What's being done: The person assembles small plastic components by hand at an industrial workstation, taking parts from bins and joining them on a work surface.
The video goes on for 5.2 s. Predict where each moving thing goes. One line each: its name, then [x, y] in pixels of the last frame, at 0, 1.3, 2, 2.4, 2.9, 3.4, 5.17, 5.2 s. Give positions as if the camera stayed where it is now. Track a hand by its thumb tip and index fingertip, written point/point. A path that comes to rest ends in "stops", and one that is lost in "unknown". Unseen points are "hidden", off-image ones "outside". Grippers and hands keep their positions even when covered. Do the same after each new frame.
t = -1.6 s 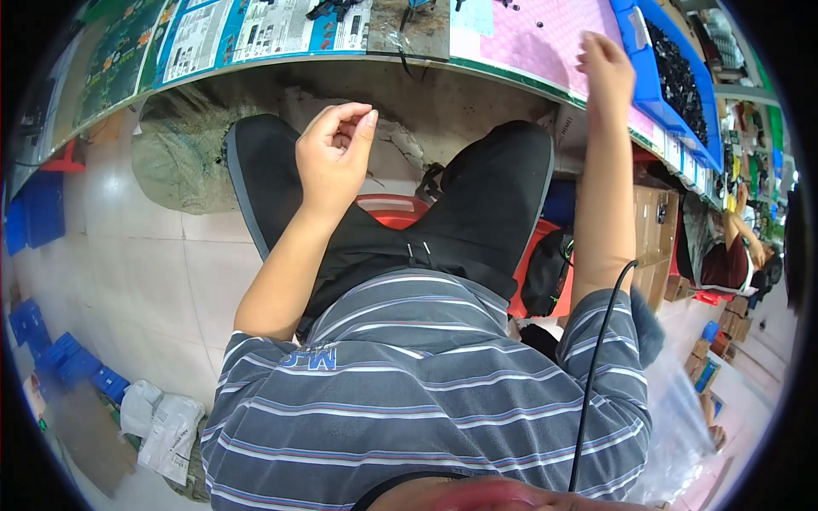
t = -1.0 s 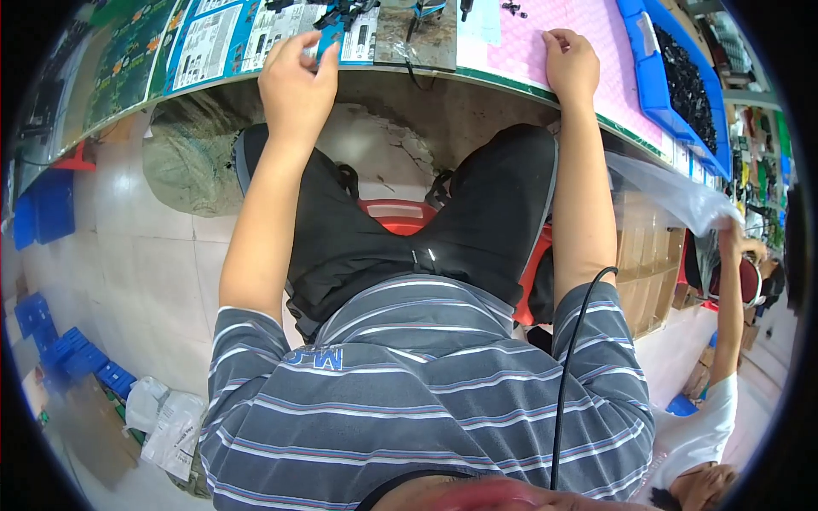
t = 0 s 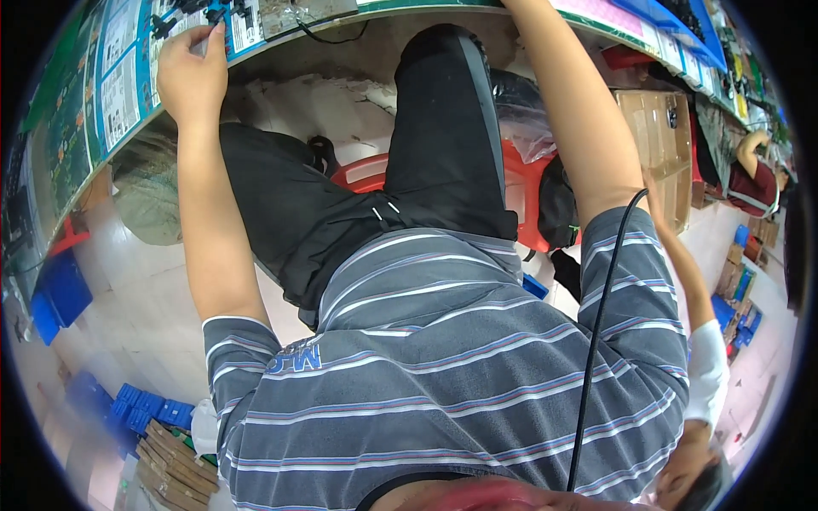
black plastic connector body: hidden hidden [215, 45] [283, 149] [266, 177] [270, 193] [317, 160] [317, 161]
left hand: [221, 27]/[208, 30] [233, 53]/[206, 45] [224, 34]/[217, 34] [288, 134]/[291, 143] [270, 166]/[265, 172] [273, 193]/[265, 192] [312, 171]/[300, 153] [316, 173]/[302, 155]
right hand: outside outside outside outside outside outside [347, 165]/[346, 157] [347, 165]/[347, 158]

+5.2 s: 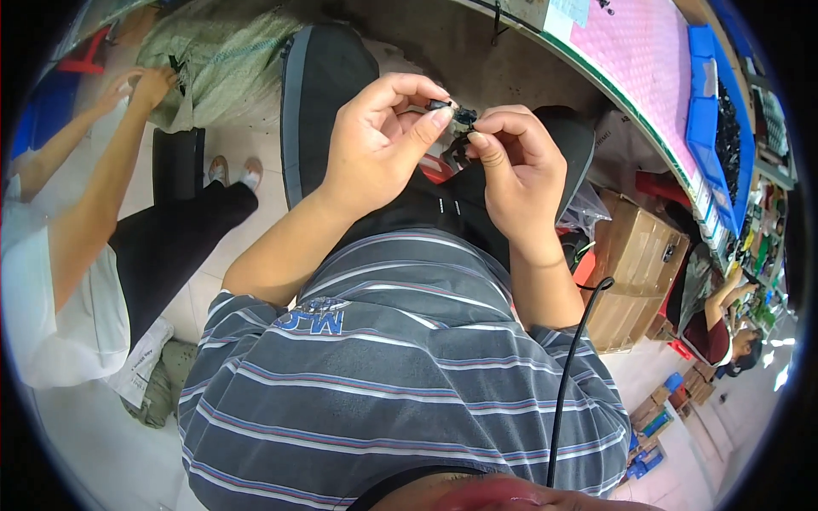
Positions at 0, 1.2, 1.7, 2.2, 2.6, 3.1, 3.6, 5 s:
black plastic connector body: [454, 111] [458, 111] [468, 118] [465, 118] [463, 118] [468, 122] [473, 127] [476, 144]
small black plastic insert: [473, 126] [495, 128] [483, 127] [473, 124] [472, 123] [479, 133] [484, 137] hidden
left hand: [449, 120]/[447, 97] [454, 119]/[454, 102] [466, 123]/[464, 104] [461, 127]/[458, 112] [461, 129]/[460, 113] [466, 131]/[464, 112] [466, 138]/[465, 119] [471, 148]/[475, 133]
right hand: [473, 133]/[477, 128] [496, 138]/[499, 127] [489, 136]/[493, 128] [473, 135]/[484, 128] [476, 132]/[486, 125] [489, 136]/[494, 128] [492, 140]/[497, 136] [488, 148]/[495, 152]

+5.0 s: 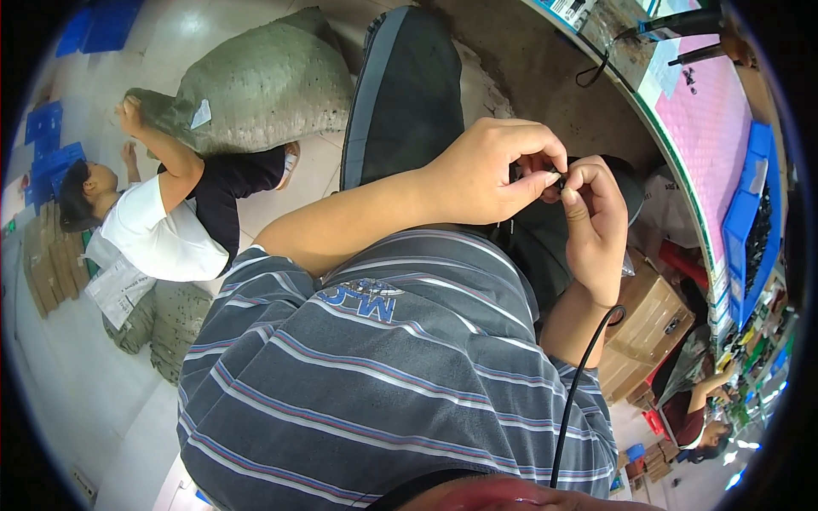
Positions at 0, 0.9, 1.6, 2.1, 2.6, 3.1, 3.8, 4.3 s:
black plastic connector body: [556, 178] [565, 170] [555, 172] [558, 156] [567, 161] [566, 159] [561, 163] [565, 177]
left hand: [552, 180]/[560, 168] [564, 173]/[570, 159] [546, 175]/[556, 163] [556, 161]/[559, 145] [564, 164]/[569, 148] [562, 164]/[567, 148] [562, 170]/[563, 155] [565, 183]/[570, 172]
right hand: [564, 185]/[569, 190] [573, 192]/[582, 194] [565, 189]/[572, 190] [586, 183]/[586, 186] [586, 189]/[585, 177] [582, 190]/[590, 173] [565, 189]/[572, 181] [568, 192]/[578, 186]

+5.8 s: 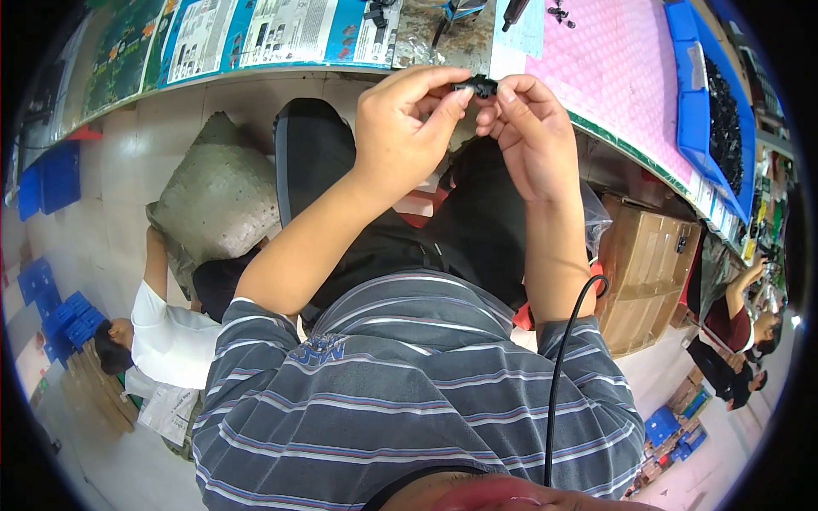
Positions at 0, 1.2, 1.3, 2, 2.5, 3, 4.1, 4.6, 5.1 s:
black plastic connector body: [476, 86] [491, 32] [493, 32] [496, 31] [495, 29] [498, 32] [484, 89] [519, 114] hidden
left hand: [468, 96]/[469, 77] [487, 37]/[478, 26] stops
right hand: [505, 91]/[499, 86] [528, 38]/[514, 37] [530, 38]/[516, 37] [534, 41]/[521, 37] [528, 31]/[525, 36] [532, 31]/[528, 37] [518, 92]/[508, 87] [550, 113]/[536, 104] [582, 27]/[585, 28]

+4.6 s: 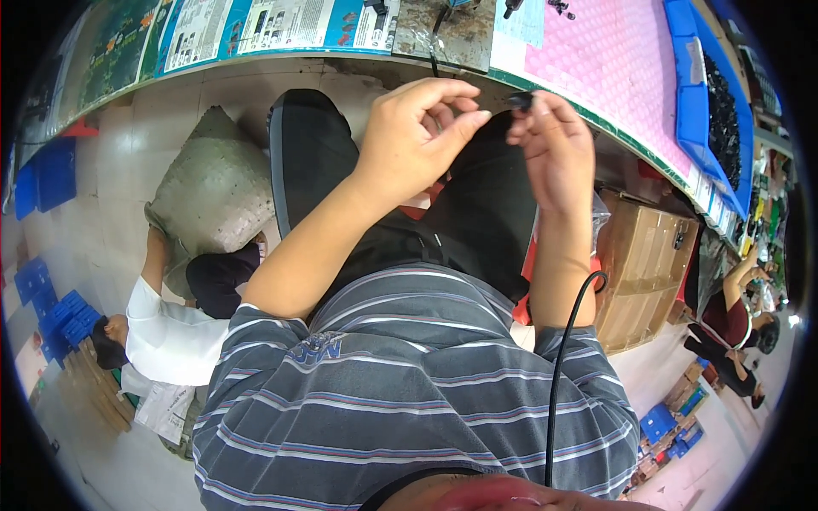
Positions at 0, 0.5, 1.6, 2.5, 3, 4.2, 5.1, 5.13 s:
black plastic connector body: hidden outside [309, 158] [421, 140] [423, 163] [427, 180] hidden hidden
small black plastic insert: hidden hidden hidden hidden [450, 172] [449, 183] [462, 189] [462, 189]
left hand: [477, 110]/[470, 91] [391, 0]/outside [307, 166]/[305, 162] [411, 159]/[410, 145] [418, 175]/[418, 159] [423, 190]/[419, 179] unknown
right hand: [551, 100]/[536, 91] [581, 18]/[584, 20] [573, 9]/[578, 10] [491, 147]/[494, 144] [452, 174]/[457, 172] [452, 181]/[458, 179] [463, 198]/[471, 183] [463, 199]/[470, 184]

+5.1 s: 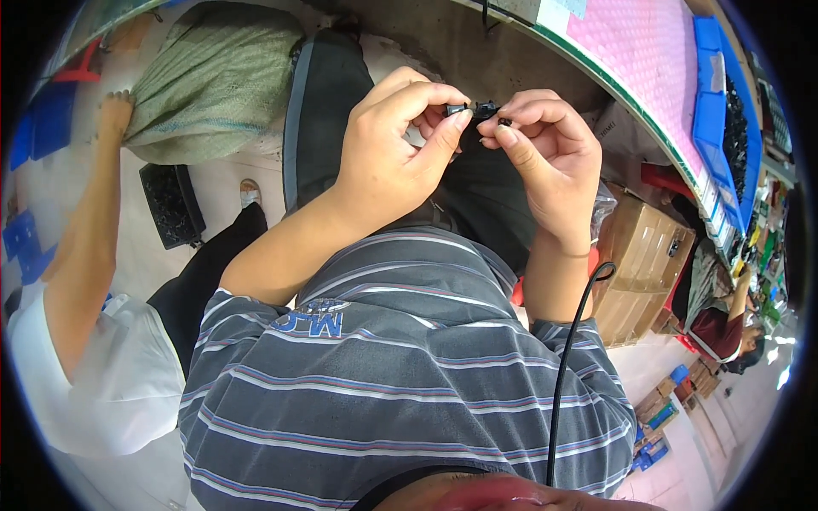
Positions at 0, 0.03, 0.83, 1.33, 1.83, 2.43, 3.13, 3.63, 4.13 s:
black plastic connector body: hidden hidden [475, 114] [479, 119] [480, 118] [482, 121] [515, 38] outside outside
right hand: [504, 132]/[515, 117] [504, 132]/[513, 119] [494, 137]/[507, 122] [497, 132]/[502, 123] [493, 126]/[505, 117] [497, 111]/[494, 104] [546, 42]/[538, 41] [563, 4]/[552, 5] outside

